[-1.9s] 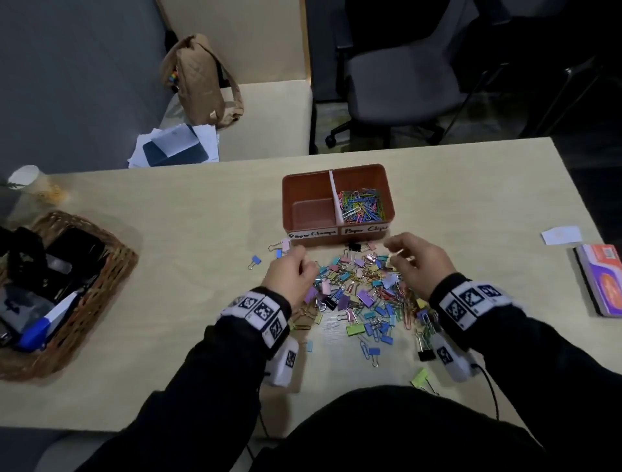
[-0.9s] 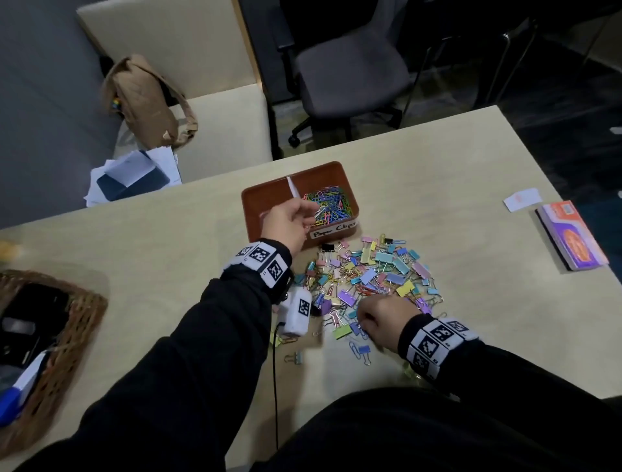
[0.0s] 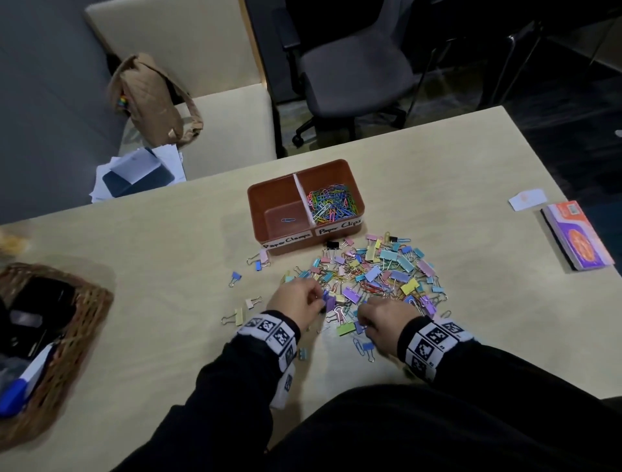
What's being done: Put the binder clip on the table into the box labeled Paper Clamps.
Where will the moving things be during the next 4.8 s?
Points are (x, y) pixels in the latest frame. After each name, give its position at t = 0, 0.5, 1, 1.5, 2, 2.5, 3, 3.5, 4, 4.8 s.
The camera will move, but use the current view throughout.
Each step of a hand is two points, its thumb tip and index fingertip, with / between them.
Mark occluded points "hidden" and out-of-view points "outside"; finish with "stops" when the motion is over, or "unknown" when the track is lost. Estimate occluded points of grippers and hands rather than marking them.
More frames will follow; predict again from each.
left hand: (322, 298)/(322, 292) (326, 298)/(327, 294) (263, 313)/(261, 310) (312, 326)/(307, 316) (303, 332)/(300, 331) (273, 341)/(275, 329) (298, 336)/(299, 326) (301, 320)/(306, 324) (303, 321)/(308, 330) (308, 316)/(305, 317)
right hand: (365, 321)/(360, 319) (390, 316)/(372, 313) (377, 327)/(358, 322) (372, 322)/(371, 324) (390, 301)/(379, 284) (378, 331)/(366, 317) (376, 318)/(370, 321) (374, 308)/(367, 319) (360, 327)/(358, 318) (352, 315)/(362, 323)

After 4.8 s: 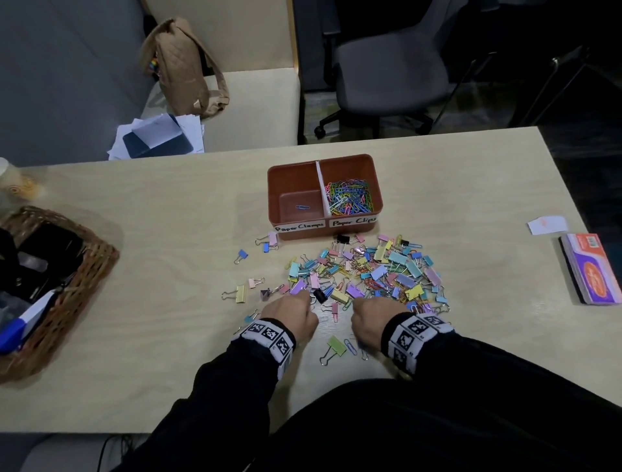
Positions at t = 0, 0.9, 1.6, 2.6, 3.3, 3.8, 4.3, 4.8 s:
left hand: (308, 304)/(305, 305) (318, 314)/(320, 313) (316, 309)/(318, 312) (312, 299)/(309, 312) (330, 305)/(337, 313) (330, 311)/(330, 307) (324, 315)/(322, 310) (329, 320)/(329, 317)
right hand: (353, 311)/(362, 320) (353, 288)/(362, 313) (364, 314)/(358, 312) (357, 325)/(357, 316) (365, 314)/(362, 328) (357, 328)/(359, 324) (366, 318)/(358, 325) (357, 338)/(356, 336)

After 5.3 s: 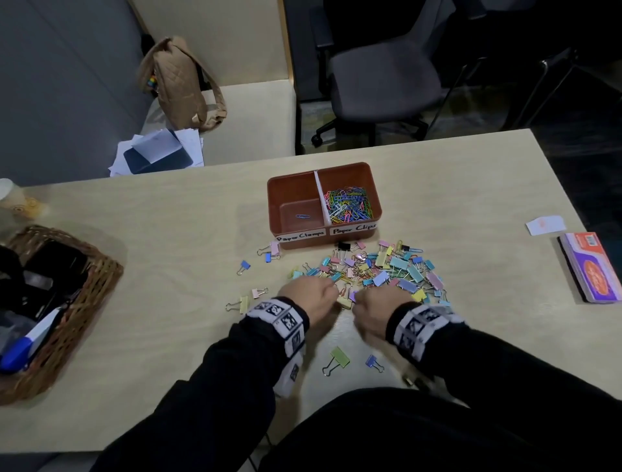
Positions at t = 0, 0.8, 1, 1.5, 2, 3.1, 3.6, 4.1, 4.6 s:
black binder clip: (323, 303) (323, 303) (323, 303) (323, 303) (322, 310) hidden (312, 346) stops
purple binder clip: (353, 295) (369, 331) stops
left hand: (333, 283)/(327, 302) (334, 189)/(344, 188) (325, 197)/(343, 187) (307, 272)/(315, 275) (320, 311)/(321, 298) (325, 313)/(321, 314) (314, 290)/(315, 285) (322, 297)/(328, 290) (324, 301)/(327, 294)
right hand: (353, 302)/(365, 315) (359, 185)/(353, 192) (354, 182)/(350, 180) (353, 268)/(343, 272) (353, 306)/(346, 303) (380, 302)/(377, 300) (363, 319)/(325, 287) (359, 303)/(331, 277) (366, 304)/(342, 285)

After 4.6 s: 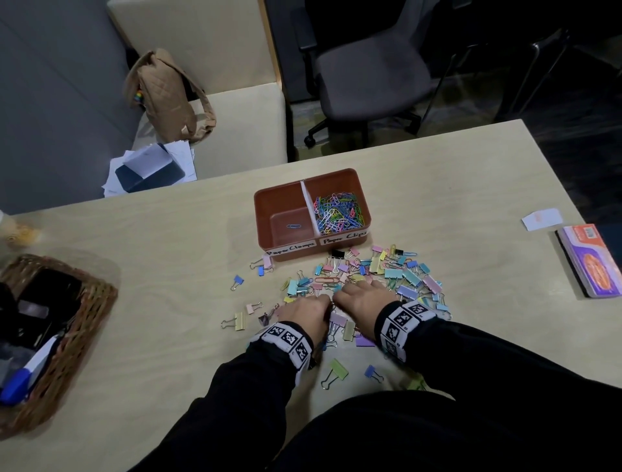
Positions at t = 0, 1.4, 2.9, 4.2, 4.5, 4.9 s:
blue paper clip: (294, 226) (294, 226) hidden (299, 241) (331, 202) hidden
left hand: (319, 313)/(322, 305) (324, 303)/(321, 302) (294, 234)/(289, 237) (296, 251)/(299, 247) (332, 200)/(333, 201) (330, 262)/(336, 263)
right hand: (361, 313)/(337, 295) (365, 314)/(350, 302) (350, 241)/(341, 237) (352, 238)/(342, 237) (371, 245)/(358, 219) (376, 277)/(377, 279)

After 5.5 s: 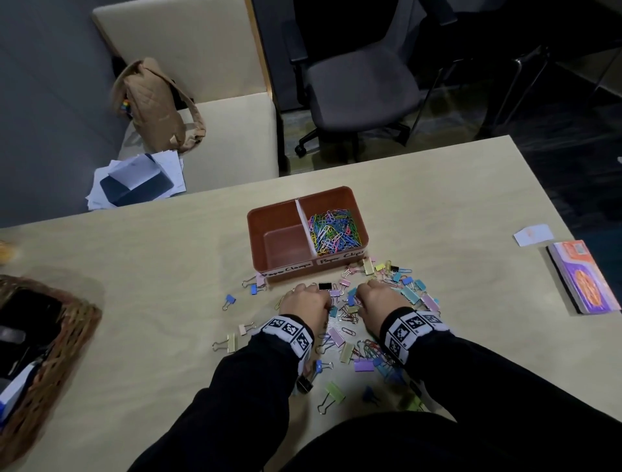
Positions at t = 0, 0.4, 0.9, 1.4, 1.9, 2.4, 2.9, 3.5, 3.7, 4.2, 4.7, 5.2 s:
bunch of pink and yellow paper clips: hidden hidden (360, 303) (368, 277) hidden hidden hidden hidden hidden hidden hidden hidden
left hand: (323, 302)/(332, 297) (314, 297)/(320, 297) (321, 307)/(326, 305) (319, 314)/(321, 301) (310, 277)/(314, 289) (319, 220)/(329, 211) (320, 276)/(331, 275) (342, 325)/(339, 308) (342, 320)/(341, 305) (322, 312)/(321, 311) (313, 316)/(312, 314) (313, 298)/(311, 292)
right hand: (364, 307)/(359, 294) (366, 307)/(357, 295) (369, 306)/(355, 294) (366, 286)/(355, 270) (354, 237)/(346, 215) (372, 274)/(367, 268) (356, 316)/(339, 308) (357, 321)/(345, 310) (360, 321)/(344, 307) (360, 324)/(335, 314) (366, 331)/(348, 312) (361, 318)/(348, 317)

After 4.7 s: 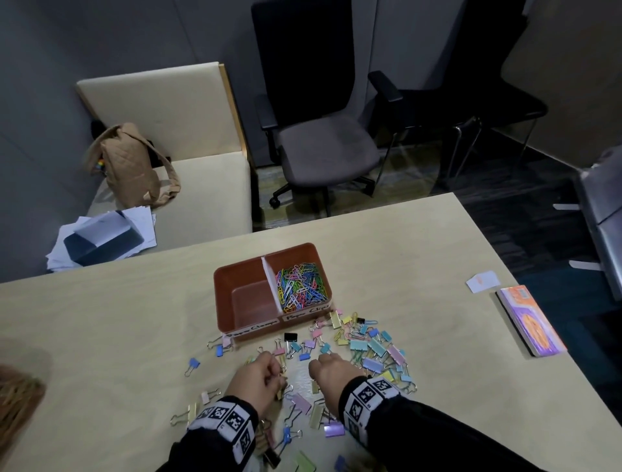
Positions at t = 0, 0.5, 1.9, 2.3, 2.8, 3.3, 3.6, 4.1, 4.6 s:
left hand: (282, 377)/(279, 375) (281, 357)/(279, 351) (302, 342)/(309, 336) (338, 345)/(351, 330) (345, 349)/(345, 339) (353, 357)/(364, 348) (329, 345)/(327, 336) (303, 351)/(309, 331) (339, 347)/(341, 335)
right hand: (336, 389)/(318, 369) (330, 376)/(317, 375) (396, 351)/(395, 347) (376, 351)/(381, 339) (376, 358)/(372, 337) (402, 344)/(399, 320) (386, 330)/(364, 317) (371, 329)/(373, 328) (356, 339)/(361, 325)

